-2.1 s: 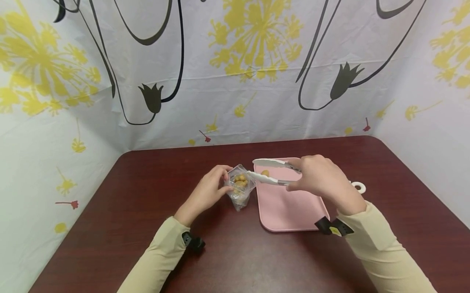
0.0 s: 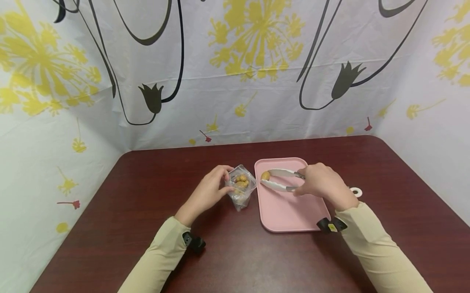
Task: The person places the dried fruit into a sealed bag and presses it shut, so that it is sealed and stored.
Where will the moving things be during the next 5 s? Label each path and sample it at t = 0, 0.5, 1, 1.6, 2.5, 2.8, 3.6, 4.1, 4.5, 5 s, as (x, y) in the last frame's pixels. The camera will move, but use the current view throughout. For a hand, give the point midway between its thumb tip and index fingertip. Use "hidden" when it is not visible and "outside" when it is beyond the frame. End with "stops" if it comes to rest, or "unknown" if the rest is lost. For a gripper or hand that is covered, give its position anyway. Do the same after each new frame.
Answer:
white and steel tongs: (304, 182) (305, 182) (306, 179) (300, 178) (287, 177) (296, 178) (315, 186) (336, 188) (352, 189) (356, 189)
yellow dried fruit piece: (266, 176) (266, 174) (263, 171) (251, 170) (248, 182) stops
right hand: (301, 190) (302, 189) (304, 188) (292, 180) (280, 178) (287, 177) (312, 183) (332, 192) (347, 188) (354, 188)

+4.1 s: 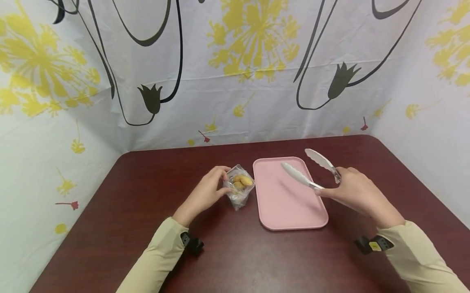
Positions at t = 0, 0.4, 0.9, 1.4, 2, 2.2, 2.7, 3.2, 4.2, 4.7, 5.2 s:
white and steel tongs: (333, 186) (349, 186) stops
clear zip bag of dried fruit: (239, 187) (238, 187) (238, 187) (236, 186) (234, 186) (235, 186) (235, 186) (236, 186) (237, 186) (237, 181) (237, 177)
yellow dried fruit piece: (247, 181) (247, 181) (247, 181) (241, 179) (240, 180) (239, 180) (238, 183) (238, 186) (237, 187) (236, 182) (240, 180)
left hand: (233, 186) (232, 187) (233, 187) (230, 183) (227, 182) (226, 180) (230, 176) (230, 175) (231, 176) (228, 190) (226, 176)
right hand: (329, 190) (343, 186) (350, 186) (352, 186) (354, 178) (347, 175) (307, 182) (268, 176) (250, 176) (252, 171) (253, 164)

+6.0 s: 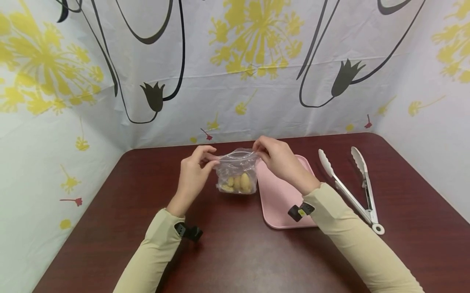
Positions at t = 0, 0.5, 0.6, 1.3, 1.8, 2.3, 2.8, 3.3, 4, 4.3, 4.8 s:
clear zip bag of dried fruit: (237, 173) (238, 173) (238, 173) (247, 162) (252, 160) (254, 159) (256, 157) (257, 155) (256, 157) (258, 158) (261, 158)
yellow dried fruit piece: (245, 181) (243, 183) (243, 182) (252, 173) (256, 170) (258, 170) (257, 169) (257, 170) (257, 169) (260, 169) (262, 170)
left hand: (222, 156) (222, 157) (222, 157) (230, 164) (241, 175) (240, 173) (240, 176) (241, 180) (242, 180) (243, 172) (245, 140)
right hand: (259, 151) (260, 154) (260, 153) (267, 141) (274, 136) (278, 136) (283, 132) (284, 128) (281, 130) stops

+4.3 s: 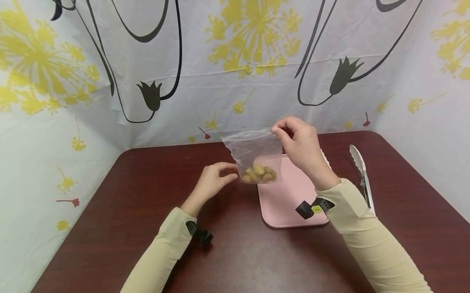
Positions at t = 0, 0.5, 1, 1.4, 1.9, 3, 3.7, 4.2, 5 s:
clear zip bag of dried fruit: (256, 157) (259, 158) (259, 154) (257, 147) (257, 143) (257, 145) (261, 152) (262, 158) (259, 165)
yellow dried fruit piece: (258, 168) (260, 170) (258, 167) (255, 161) (254, 156) (260, 161) (264, 166) (264, 172) (258, 179)
left hand: (242, 171) (243, 140) (246, 133) (242, 124) (241, 117) (240, 120) (244, 131) (248, 136) (251, 142)
right hand: (278, 130) (281, 131) (286, 128) (287, 142) (280, 171) (284, 173) (292, 179) (292, 185) (290, 168)

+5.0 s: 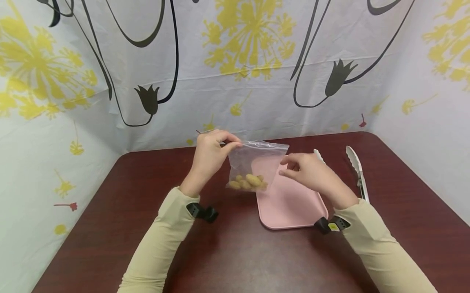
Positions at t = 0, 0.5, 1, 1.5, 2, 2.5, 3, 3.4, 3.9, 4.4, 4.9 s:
clear zip bag of dried fruit: (255, 166) (254, 169) (256, 175) (263, 174) (262, 177) (257, 179) (258, 176) (261, 175) (257, 174) (256, 174) (252, 174)
yellow dried fruit piece: (253, 180) (254, 184) (259, 190) (267, 189) (267, 191) (260, 194) (261, 190) (264, 189) (258, 189) (258, 188) (255, 187)
left hand: (246, 144) (249, 146) (248, 153) (245, 155) (245, 158) (245, 159) (247, 156) (252, 158) (248, 155) (254, 155) (252, 155)
right hand: (286, 169) (283, 151) (280, 154) (283, 155) (284, 156) (279, 162) (275, 158) (274, 157) (267, 154) (265, 153) (260, 154)

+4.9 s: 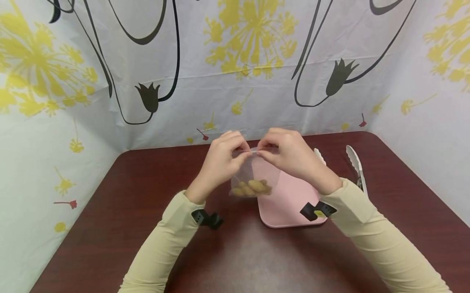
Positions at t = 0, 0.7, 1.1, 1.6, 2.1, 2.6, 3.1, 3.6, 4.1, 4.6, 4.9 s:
clear zip bag of dried fruit: (253, 173) (255, 174) (254, 173) (255, 172) (256, 172) (254, 171) (248, 170) (241, 174) (235, 179) (233, 187) (233, 190)
yellow dried fruit piece: (256, 186) (258, 188) (258, 186) (260, 185) (261, 185) (260, 183) (255, 182) (249, 189) (241, 191) (236, 199) (236, 201)
left hand: (254, 153) (256, 155) (253, 153) (253, 154) (247, 151) (242, 146) (249, 187) (242, 195) (233, 201) (228, 207) (228, 208)
right hand: (262, 152) (258, 154) (262, 151) (276, 147) (276, 148) (273, 146) (267, 141) (260, 143) (254, 148) (250, 155) (250, 159)

